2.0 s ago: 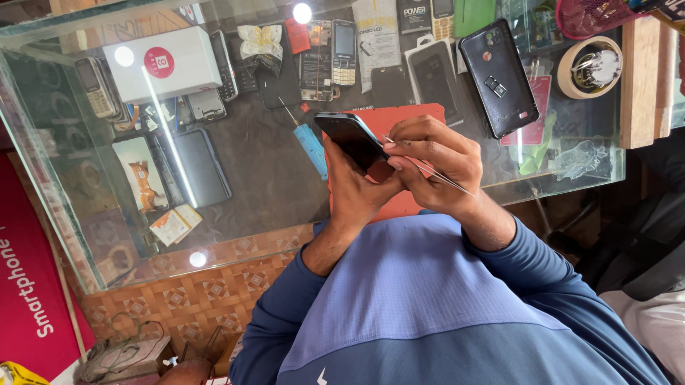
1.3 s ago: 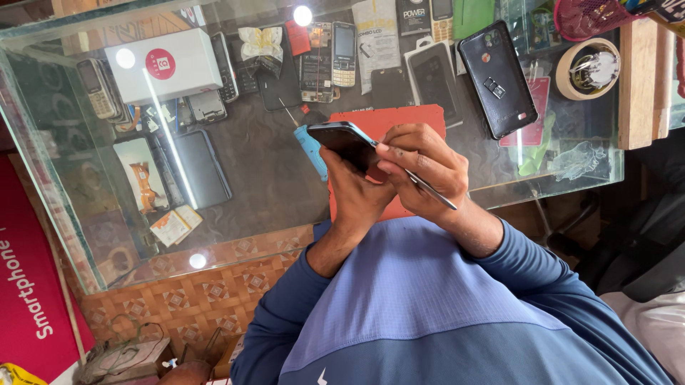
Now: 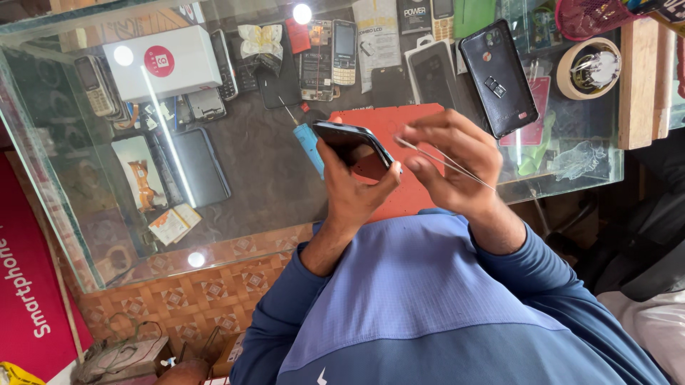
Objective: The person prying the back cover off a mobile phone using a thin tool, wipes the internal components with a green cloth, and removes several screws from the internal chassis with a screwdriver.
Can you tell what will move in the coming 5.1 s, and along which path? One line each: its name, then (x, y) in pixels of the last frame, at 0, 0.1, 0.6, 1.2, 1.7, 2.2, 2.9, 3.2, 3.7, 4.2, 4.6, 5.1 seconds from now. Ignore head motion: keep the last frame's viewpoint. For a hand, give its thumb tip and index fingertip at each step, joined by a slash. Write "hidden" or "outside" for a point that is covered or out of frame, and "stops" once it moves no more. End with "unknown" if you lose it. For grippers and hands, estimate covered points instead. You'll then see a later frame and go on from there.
smartphone body with white battery: (352, 145) (359, 146) (347, 140) (337, 152) (332, 152) (333, 158) (287, 140) (286, 144) (291, 142) (297, 139) (294, 137) (304, 139)
dark phone back cover with light blue rim: (356, 137) (363, 138) (343, 128) (351, 120) (376, 91) (384, 67) (408, 61) stops
metal tweezers: (449, 165) (437, 162) (435, 151) (415, 160) (441, 110) (446, 75) (419, 154) (417, 166) (436, 152) (512, 98) (513, 77) (513, 75)
left hand: (397, 165)/(342, 124) (400, 166)/(337, 119) (380, 151)/(320, 99) (336, 150)/(337, 104) (284, 135)/(321, 106) (283, 137)/(328, 103) (240, 154)/(256, 97) (237, 159)/(248, 96) (242, 161)/(253, 96) (246, 157)/(260, 94) (244, 159)/(256, 89) (253, 155)/(270, 92)
right hand: (404, 158)/(410, 135) (396, 152)/(401, 132) (401, 137)/(400, 119) (385, 154)/(383, 133) (420, 94)/(415, 75) (434, 60)/(427, 45) (448, 156)/(400, 139) (453, 159)/(389, 155) (480, 144)/(417, 130) (514, 98)/(527, 85) (515, 93)/(516, 78) (453, 128)/(455, 113)

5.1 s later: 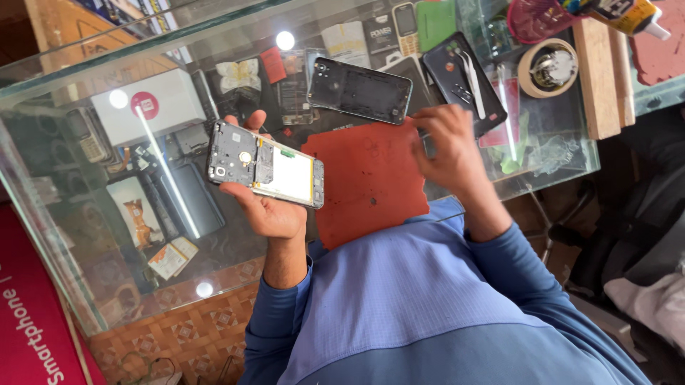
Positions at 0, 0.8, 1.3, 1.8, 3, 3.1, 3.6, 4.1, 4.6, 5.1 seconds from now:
smartphone body with white battery: (267, 166) (303, 160) (318, 164) (315, 161) (315, 163) (316, 163) (325, 160) (333, 162) (319, 156) (313, 157)
light green cloth: hidden hidden hidden hidden hidden hidden (496, 183) (356, 143) (335, 163) (330, 144)
left hand: (217, 186)/(231, 125) (255, 170)/(278, 120) (268, 172)/(295, 124) (264, 169)/(291, 123) (266, 170)/(292, 124) (265, 170)/(293, 124) (269, 170)/(301, 124) (262, 161)/(317, 125) (262, 153)/(308, 119) (266, 152)/(311, 115)
right hand: (416, 137)/(415, 124) (476, 208)/(475, 211) (501, 145)/(521, 151) (538, 137)/(538, 136) (487, 133)/(486, 123) (504, 130)/(502, 117) (509, 192)/(508, 174) (385, 187)/(373, 154) (342, 236)/(328, 165) (313, 232)/(320, 138)

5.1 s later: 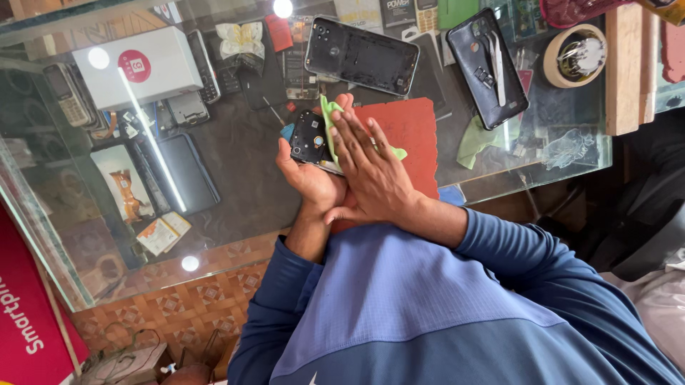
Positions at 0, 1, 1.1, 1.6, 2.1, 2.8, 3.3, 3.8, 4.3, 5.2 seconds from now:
smartphone body with white battery: (326, 147) (339, 141) (338, 140) (329, 128) (318, 112) stops
dark phone back cover with light blue rim: (362, 57) (350, 48) (349, 46) (312, 123) (349, 133) (355, 135) (292, 127) (335, 122) (350, 126) (354, 119)
light green cloth: (346, 135) (376, 51) (374, 50) (349, 132) (340, 127) (361, 143) (347, 167) (350, 155) (363, 170) (366, 156)
left hand: (278, 139)/(327, 103) (315, 116)/(299, 101) (320, 114)/(299, 101) (273, 140)/(318, 87) (298, 136)/(327, 87) (313, 144)/(337, 93) (229, 136)/(249, 78) (275, 147)/(299, 90) (288, 143)/(324, 86) (295, 133)/(329, 75)
right hand: (323, 225)/(335, 128) (367, 83)/(387, 17) (364, 88)/(382, 16) (343, 171)/(351, 107) (340, 229)/(332, 135) (353, 220)/(346, 128) (368, 244)/(353, 167) (345, 235)/(332, 166) (355, 239)/(346, 168) (359, 243)/(355, 153)

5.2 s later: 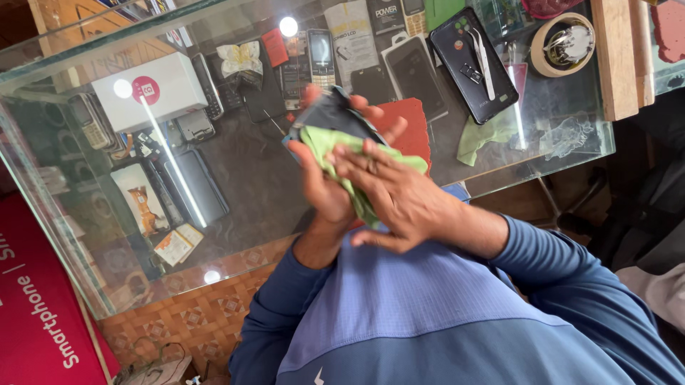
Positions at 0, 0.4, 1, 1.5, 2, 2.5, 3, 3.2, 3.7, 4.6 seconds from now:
smartphone body with white battery: (298, 128) (298, 128) (298, 128) (298, 128) (298, 128) (298, 128) (298, 128) (298, 128) (298, 128) (367, 149)
dark phone back cover with light blue rim: (342, 130) (332, 141) (357, 158) (360, 155) (363, 156) (355, 144) (317, 55) (319, 47) (325, 68) (325, 68)
light green cloth: (353, 164) (366, 168) (388, 143) (389, 136) (391, 132) (415, 129) (438, 133) (490, 114) (537, 41) (545, 56)
left hand: (286, 147)/(315, 93) (273, 148)/(297, 96) (307, 162)/(328, 106) (310, 156)/(333, 102) (314, 159)/(339, 106) (285, 140)/(316, 90) (249, 63)/(242, 25) (260, 58)/(255, 29) (249, 100)/(246, 86) (346, 180)/(308, 142)
right hand: (352, 245)/(342, 162) (370, 210)/(354, 192) (365, 129)/(372, 118) (368, 122)/(371, 112) (371, 121)/(376, 112) (393, 103)/(404, 97) (433, 123)/(437, 101) (510, 99)/(507, 93) (518, 81)/(520, 78) (393, 179)/(379, 125)

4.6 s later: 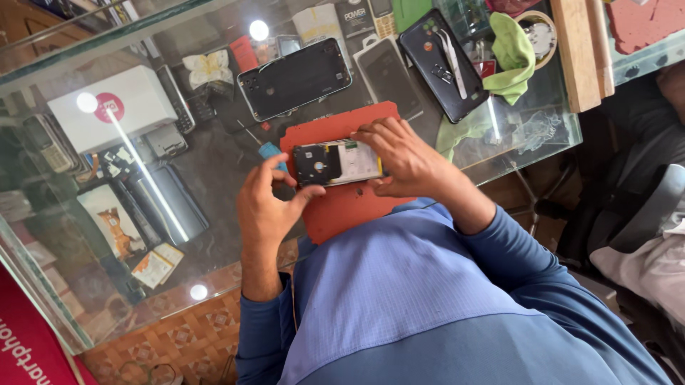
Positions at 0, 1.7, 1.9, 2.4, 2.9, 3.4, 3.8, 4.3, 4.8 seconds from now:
smartphone body with white battery: (341, 161) (363, 150) (364, 151) (361, 153) (362, 147) (346, 147) stops
thin dark blue screwdriver: hidden hidden (420, 84) (397, 90) (428, 105) (425, 120) (418, 123) (405, 128) (412, 119)
left hand: (325, 190)/(284, 153) (346, 187)/(312, 141) (347, 186)/(311, 140) (345, 181)/(311, 141) (356, 183)/(318, 114) (263, 79)/(259, 56) (255, 56)/(259, 48) (261, 68)/(253, 53) (298, 172)/(281, 162)

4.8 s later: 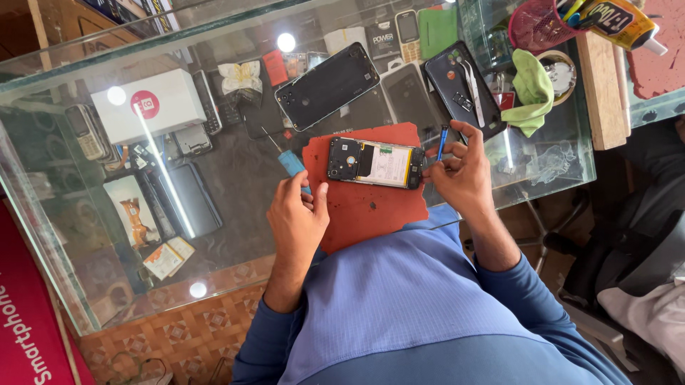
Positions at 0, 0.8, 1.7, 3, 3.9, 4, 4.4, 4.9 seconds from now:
thin dark blue screwdriver: (442, 143) (403, 171) (391, 165) (393, 164) (389, 173) (394, 167) (392, 163) (381, 166)
left hand: (325, 186)/(309, 175) (360, 180)/(340, 134) (355, 188)/(334, 141) (357, 187)/(336, 142) stops
right hand: (440, 163)/(456, 124) (401, 178)/(418, 153) (389, 175)/(413, 149) (388, 175)/(411, 149) (382, 183)/(397, 163) (387, 175)/(412, 156) (385, 172)/(409, 152) (371, 172)/(383, 159)

